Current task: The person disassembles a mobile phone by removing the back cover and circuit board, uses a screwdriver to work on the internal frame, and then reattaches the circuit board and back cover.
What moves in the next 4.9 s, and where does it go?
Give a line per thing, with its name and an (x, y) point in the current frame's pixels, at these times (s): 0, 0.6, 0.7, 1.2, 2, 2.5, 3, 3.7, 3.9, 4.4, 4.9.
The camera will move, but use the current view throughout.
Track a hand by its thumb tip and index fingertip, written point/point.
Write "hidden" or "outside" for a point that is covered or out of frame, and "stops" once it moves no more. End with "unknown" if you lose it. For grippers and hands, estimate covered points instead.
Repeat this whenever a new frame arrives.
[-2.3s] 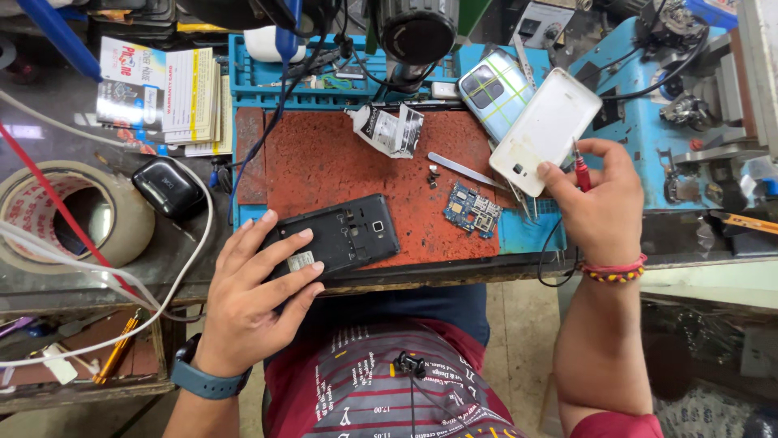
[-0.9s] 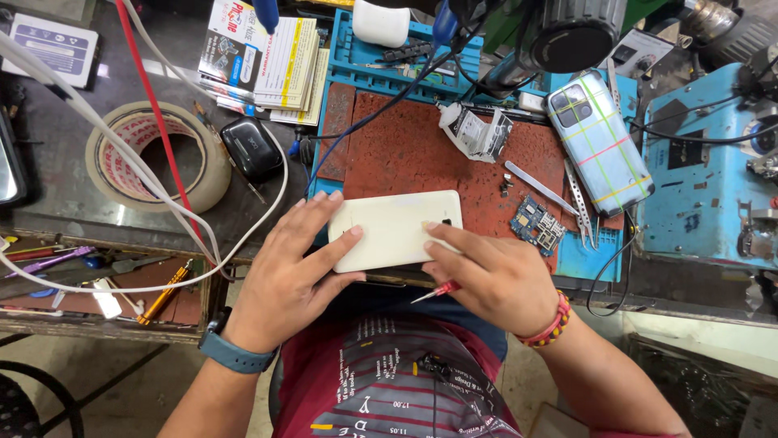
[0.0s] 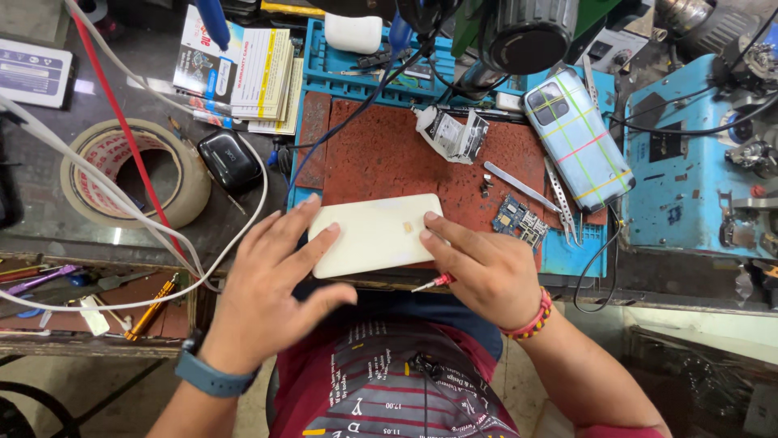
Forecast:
white phone back cover: (376, 235) (397, 248) (409, 244) (421, 261) (384, 244) (368, 231) stops
black phone body: hidden (395, 240) (407, 238) (419, 250) hidden hidden hidden hidden hidden hidden hidden
blue circuit board: (520, 221) (520, 221) (520, 221) (520, 221) (520, 221) (525, 227) (491, 232) (470, 230) stops
red precision screwdriver: (442, 281) (508, 248) (524, 254) (513, 271) (570, 257) (560, 250) (530, 256) (506, 202) (513, 206) (518, 226) (508, 252)
left hand: (353, 297)/(336, 225) (345, 260)/(331, 231) (349, 258)/(346, 236) (382, 267)/(379, 253) (359, 231)/(350, 216) (386, 266)/(368, 212) (381, 277)/(383, 233) (379, 278)/(381, 234) (377, 278)/(380, 234) (378, 276)/(385, 232) (383, 280)/(388, 235)
right hand: (448, 259)/(426, 232) (456, 249)/(460, 213) (464, 250)/(469, 219) (464, 263)/(468, 246) (522, 241)/(542, 217) (522, 253)/(547, 221) (491, 260)/(513, 224) (483, 201)/(493, 183) (494, 200)/(496, 189) (492, 219)/(494, 203) (466, 252)/(485, 219)

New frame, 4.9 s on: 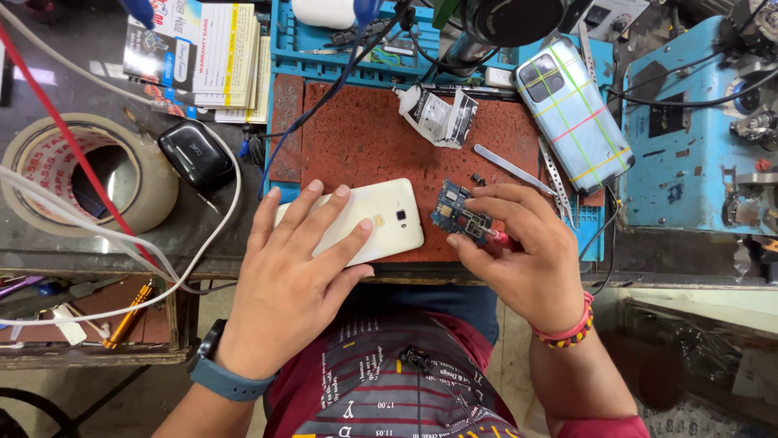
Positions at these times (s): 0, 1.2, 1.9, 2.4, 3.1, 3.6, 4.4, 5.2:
white phone back cover: (354, 223) (354, 223) (354, 223) (357, 209) (429, 333) (430, 370) (344, 295) (343, 226)
blue circuit board: (461, 213) (505, 219) (490, 216) (456, 224) (448, 227) (448, 227) (448, 227) (491, 200)
red precision screwdriver: (497, 237) (535, 244) (549, 261) (495, 264) (518, 318) (519, 367) (499, 257) (520, 237)
left hand: (367, 273)/(369, 226) (381, 265)/(386, 218) (383, 269)/(388, 216) (382, 265)/(370, 193) (416, 413)/(404, 293) (426, 349)/(458, 318) (350, 286)/(343, 242) (352, 223)/(321, 141)
right hand: (454, 238)/(472, 203) (494, 241)/(513, 212) (506, 244)/(521, 228) (465, 254)/(482, 228) (468, 328)/(461, 303) (459, 377)/(515, 355) (456, 274)/(503, 256) (475, 246)/(507, 231)

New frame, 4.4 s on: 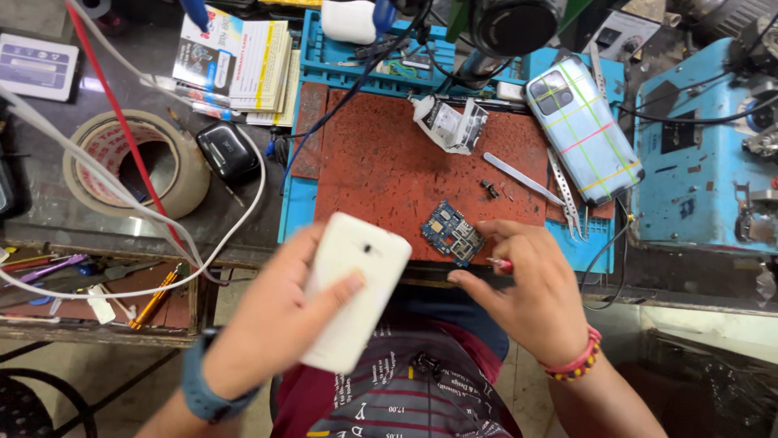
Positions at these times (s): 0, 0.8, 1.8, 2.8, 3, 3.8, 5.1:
white phone back cover: (350, 292) (352, 226) (352, 226) (424, 318) (431, 319) (460, 318) (499, 337)
black phone body: hidden hidden hidden hidden (428, 310) (444, 305) (381, 234)
blue circuit board: (452, 234) (496, 209) (496, 218) (496, 225) stops
red precision screwdriver: (501, 264) (522, 246) hidden (497, 318) (490, 350) (506, 356) hidden
left hand: (356, 281)/(352, 241) (361, 221)/(337, 145) (344, 281)/(348, 225) (388, 328)/(433, 310) (402, 325)/(431, 310) (435, 326)/(431, 318) (319, 207)/(400, 200)
right hand: (459, 279)/(504, 263) (478, 253)/(509, 240) (485, 261)/(487, 220) (427, 337)/(487, 314) (425, 351)/(480, 334) (458, 340)/(502, 332) (523, 367)/(585, 352)

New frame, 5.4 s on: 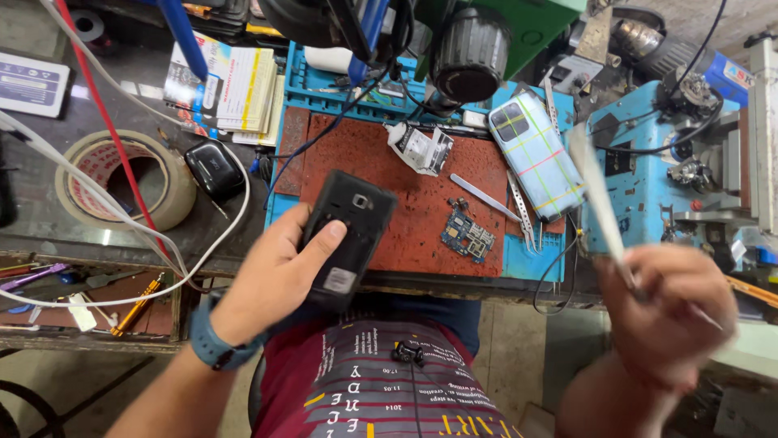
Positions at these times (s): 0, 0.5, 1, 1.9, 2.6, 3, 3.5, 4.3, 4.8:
white phone back cover: (598, 201) (552, 177) stops
red precision screwdriver: (675, 302) (589, 214) (450, 300) (466, 225) (467, 225) (464, 223) (465, 221) (442, 253) (438, 255)
left hand: (342, 222)/(346, 229) (365, 232)/(357, 193) (398, 305)/(419, 283) (373, 264)/(367, 224) (381, 246)/(374, 218) (379, 246)/(373, 218) (379, 246)/(372, 219) (370, 250)/(372, 237) (367, 250)/(371, 239)
right hand: (599, 262)/(652, 293) (555, 213)/(578, 217) (446, 319)/(438, 288) (461, 228)/(474, 216) (464, 229)/(476, 216) (461, 224)/(472, 213) (461, 224)/(472, 211) (436, 259)/(447, 243) (431, 262)/(442, 246)

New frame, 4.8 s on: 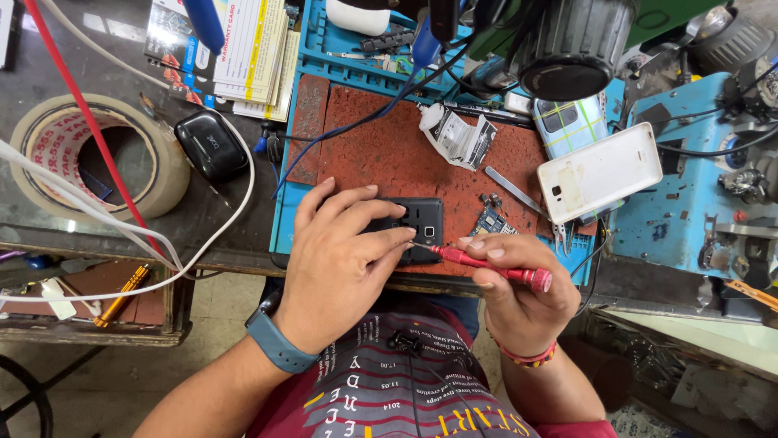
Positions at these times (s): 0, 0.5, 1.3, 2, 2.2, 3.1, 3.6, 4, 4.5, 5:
red precision screwdriver: (489, 264) (484, 265) (482, 264) (482, 259) (495, 251) (512, 211) (508, 200) (477, 196) (491, 193) (488, 194)
left hand: (402, 249)/(408, 236) (401, 251)/(409, 239) (400, 250)/(408, 238) (402, 244)/(407, 225) (406, 246)/(408, 216) (417, 267)/(416, 237) (417, 267)/(416, 237) (414, 268)/(414, 238) (414, 266)/(415, 236) (411, 256)/(412, 236)
right hand: (480, 272)/(493, 254) (475, 272)/(488, 253) (473, 272)/(487, 254) (470, 265)/(487, 248) (484, 255)/(501, 240) (501, 215)/(512, 198) (491, 197)/(523, 183) (468, 214)/(492, 185) (457, 201)/(479, 185) (472, 211)/(475, 181)

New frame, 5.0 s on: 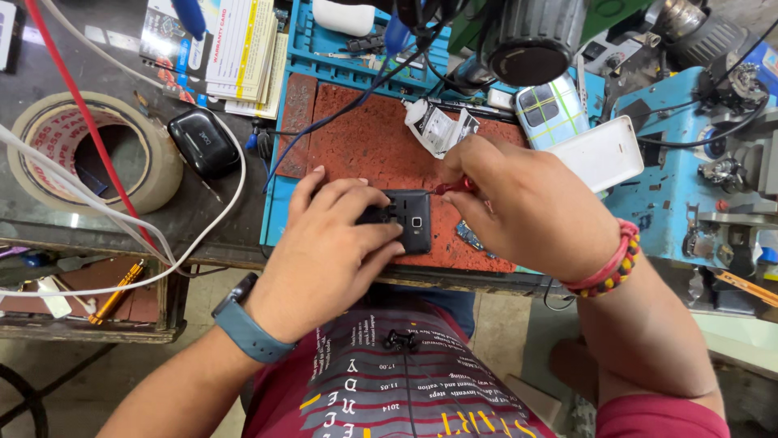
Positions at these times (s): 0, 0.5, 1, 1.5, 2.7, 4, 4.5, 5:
red precision screwdriver: (462, 186) (512, 208) (514, 234) (520, 257) (454, 269) (456, 267) (426, 263) (430, 264)
left hand: (394, 251)/(395, 231) (393, 164)/(388, 164) (404, 192)/(392, 188) (395, 269)/(399, 260) (399, 268)/(397, 250) (405, 264)/(395, 251) (399, 266)/(394, 237) (395, 268)/(391, 239)
right hand: (449, 203)/(449, 174) (497, 217)/(524, 194) (504, 242)/(537, 227) (509, 261)/(545, 248) (445, 276)/(476, 269) (447, 272)/(478, 267) (441, 283)/(459, 276) (433, 285)/(446, 270)

